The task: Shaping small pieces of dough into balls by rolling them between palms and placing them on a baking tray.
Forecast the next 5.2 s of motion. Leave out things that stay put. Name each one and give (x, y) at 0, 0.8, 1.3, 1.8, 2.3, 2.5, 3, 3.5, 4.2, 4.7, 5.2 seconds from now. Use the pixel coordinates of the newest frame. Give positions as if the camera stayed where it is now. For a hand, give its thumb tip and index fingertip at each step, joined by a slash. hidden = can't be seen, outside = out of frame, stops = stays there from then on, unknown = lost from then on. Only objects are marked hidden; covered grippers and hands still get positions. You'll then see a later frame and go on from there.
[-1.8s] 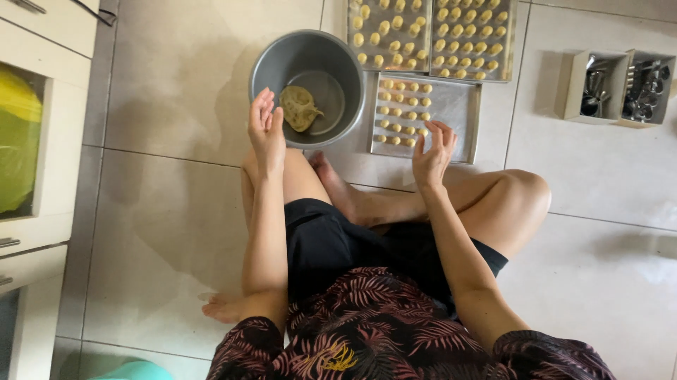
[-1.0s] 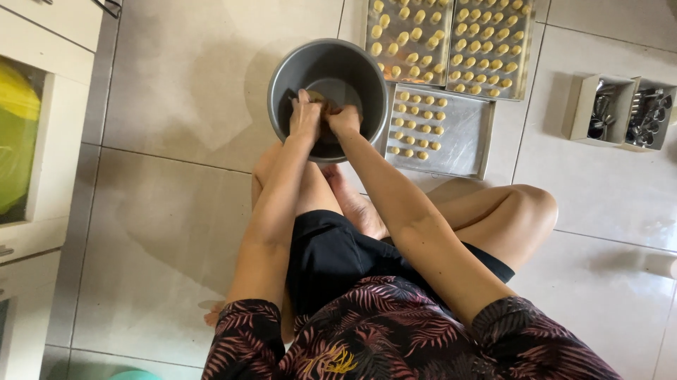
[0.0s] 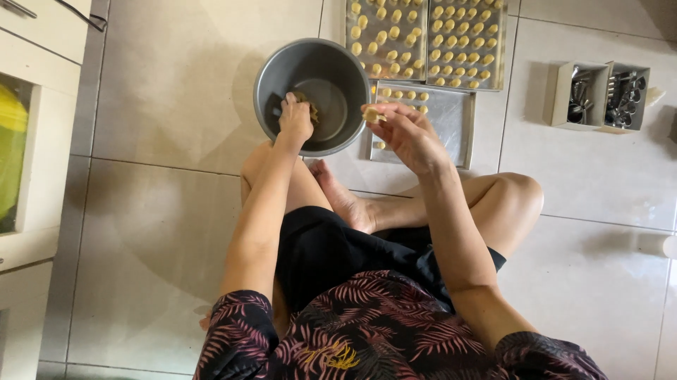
large lump of yellow dough: (305, 108) (317, 126) stops
small yellow dough ball: (371, 115) (394, 160) hidden hidden hidden hidden hidden hidden hidden hidden hidden
left hand: (306, 123)/(307, 110) (380, 116)/(408, 107) (404, 132)/(453, 116) (389, 129)/(459, 132) (385, 138)/(453, 115) (410, 152)/(476, 132) (381, 133)/(460, 127) (412, 180)/(473, 134) (369, 144)/(439, 115) (365, 145)/(437, 138) (379, 146)/(430, 118)
right hand: (385, 110)/(373, 109) (455, 172)/(446, 162) (401, 171)/(428, 106) (406, 220)/(434, 114) (393, 263)/(399, 163) (380, 286)/(375, 183) (407, 232)/(430, 128) (376, 277)/(363, 190) (378, 259)/(383, 168) (387, 230)/(411, 129) (373, 251)/(375, 154)

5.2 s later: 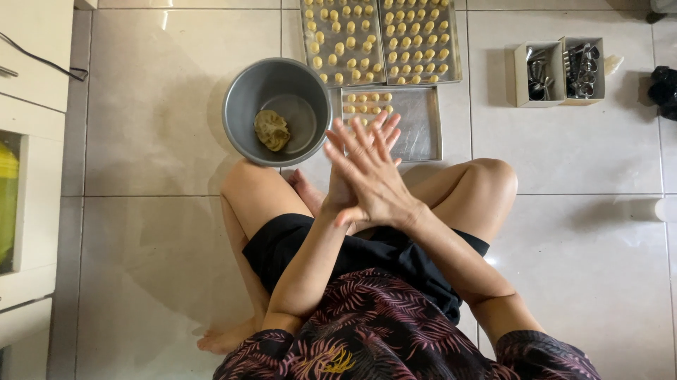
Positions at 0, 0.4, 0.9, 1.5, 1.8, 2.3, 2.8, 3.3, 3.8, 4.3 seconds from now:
left hand: (328, 136)/(375, 106) (333, 130)/(394, 122) (350, 186)/(391, 115) (336, 207)/(372, 125) (340, 187)/(400, 117) (338, 122)/(398, 114) (334, 122)/(392, 113) (335, 116)/(398, 97) (343, 116)/(398, 98) (349, 115)/(393, 96)
right hand: (335, 233)/(323, 143) (354, 193)/(362, 99) (339, 227)/(334, 132) (351, 203)/(355, 109) (353, 201)/(355, 114) (355, 191)/(367, 104) (356, 196)/(357, 117) (405, 156)/(403, 126) (365, 173)/(368, 151) (372, 165)/(375, 149)

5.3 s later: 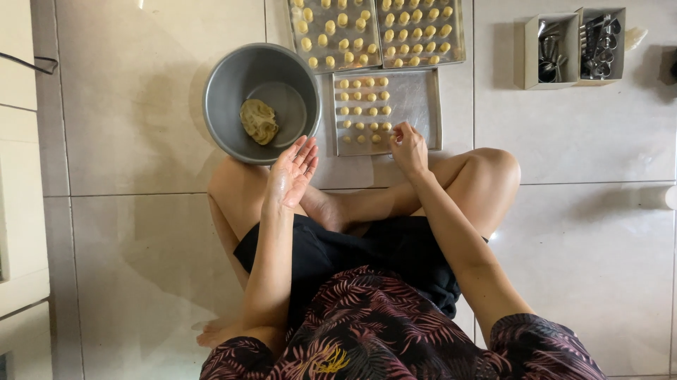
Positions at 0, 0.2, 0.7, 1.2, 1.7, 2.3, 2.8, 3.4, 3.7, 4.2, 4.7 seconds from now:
large lump of yellow dough: (259, 121) (259, 121) (259, 121) (265, 125) (260, 119) (262, 121) (243, 150) stops
small yellow dough ball: (394, 137) (391, 137) (383, 150) stops
small yellow dough ball: hidden hidden hidden hidden hidden (289, 139) (355, 168) (367, 188) (372, 187) (370, 190) (379, 186)
left hand: (294, 145)/(304, 136) (282, 143)/(290, 133) (256, 119)/(250, 109) (273, 139)/(272, 128) (265, 130)/(265, 122) (268, 131)/(266, 124) (298, 130)/(302, 115) (368, 202)/(357, 188) (376, 197)/(367, 184) (364, 194)/(364, 177) (372, 210)/(376, 197)
right hand: (393, 137)/(394, 132) (390, 141)/(393, 129) (390, 133)/(395, 117) (286, 133)/(282, 131) (286, 128)/(281, 129) (292, 134)/(292, 134) (359, 168)/(363, 158) (366, 186)/(369, 175) (377, 183)/(377, 179) (376, 190)/(383, 182) (386, 182)/(387, 178)

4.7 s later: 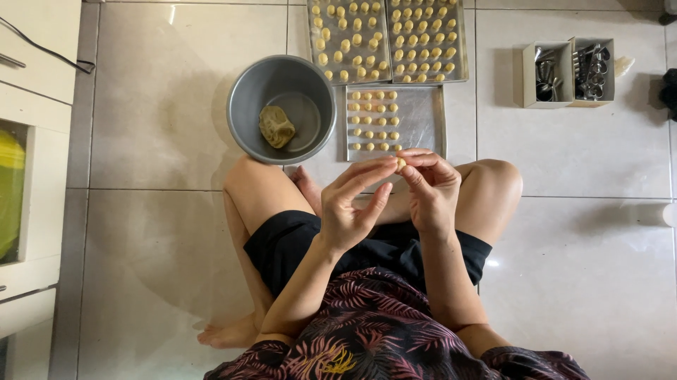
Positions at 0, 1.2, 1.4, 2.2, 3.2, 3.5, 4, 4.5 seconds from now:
small yellow dough ball: (400, 164) (388, 167) (388, 168) (390, 172) (380, 166) stops
left hand: (394, 181)/(400, 167) (386, 169)/(395, 170) (382, 166)/(393, 172) (394, 176)/(389, 161) (389, 172)/(386, 152) (382, 164)/(381, 156) stops
right hand: (404, 164)/(405, 160) (389, 170)/(392, 163) (383, 182)/(390, 159) (390, 176)/(395, 175) (382, 171)/(385, 166) (382, 168)/(384, 165) stops

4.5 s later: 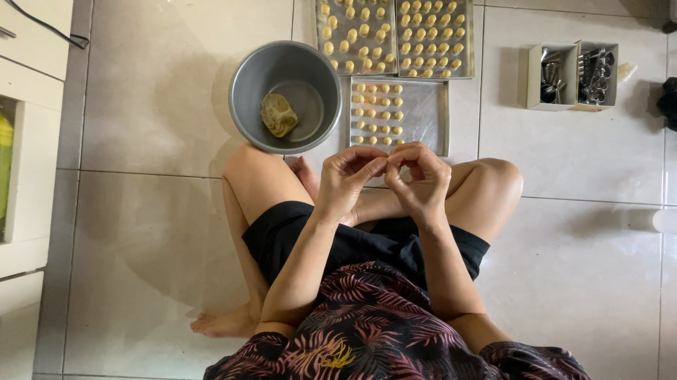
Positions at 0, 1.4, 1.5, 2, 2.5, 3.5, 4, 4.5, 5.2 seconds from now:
small yellow dough ball: (386, 160) (330, 145) (321, 145) (345, 137) hidden hidden hidden hidden (386, 136)
left hand: (390, 159)/(386, 152) (320, 141)/(324, 138) (328, 141)/(324, 137) (328, 134)/(336, 103) (337, 159)/(401, 94) (323, 118)/(380, 104) (340, 149)/(403, 113) (343, 162)/(400, 109) (319, 117)/(366, 101)
right hand: (389, 159)/(390, 163) (381, 97)/(383, 85) (343, 101)/(337, 86) (337, 143)/(337, 127) (334, 196)/(328, 108) (346, 205)/(346, 119) (340, 233)/(324, 148) (390, 190)/(360, 102) (385, 140)/(387, 127)

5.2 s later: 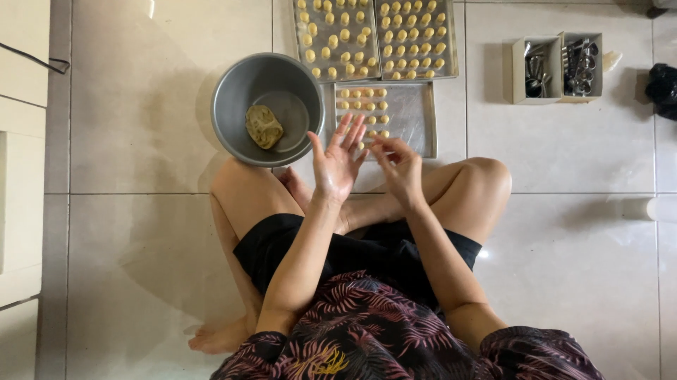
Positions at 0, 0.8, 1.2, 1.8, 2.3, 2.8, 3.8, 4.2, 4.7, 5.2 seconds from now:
small yellow dough ball: (373, 145) (398, 99) stops
small yellow dough ball: hidden hidden hidden hidden (277, 126) (365, 187) hidden hidden hidden (378, 181)
left hand: (304, 131)/(350, 112) (235, 134)/(267, 108) (270, 140)/(263, 108) (267, 127)/(271, 129) (266, 126)/(269, 128) (285, 127)/(283, 112) (336, 164)/(385, 127) (335, 138)/(399, 123) (334, 227)/(340, 131) (344, 128)/(408, 107)
right hand: (371, 149)/(372, 137) (398, 100)/(408, 79) (285, 119)/(281, 110) (284, 125)/(281, 127) (274, 139)/(278, 140) (364, 184)/(368, 175) (338, 246)/(329, 164) (343, 252)/(324, 156) (379, 207)/(383, 121) (373, 190)/(377, 174)

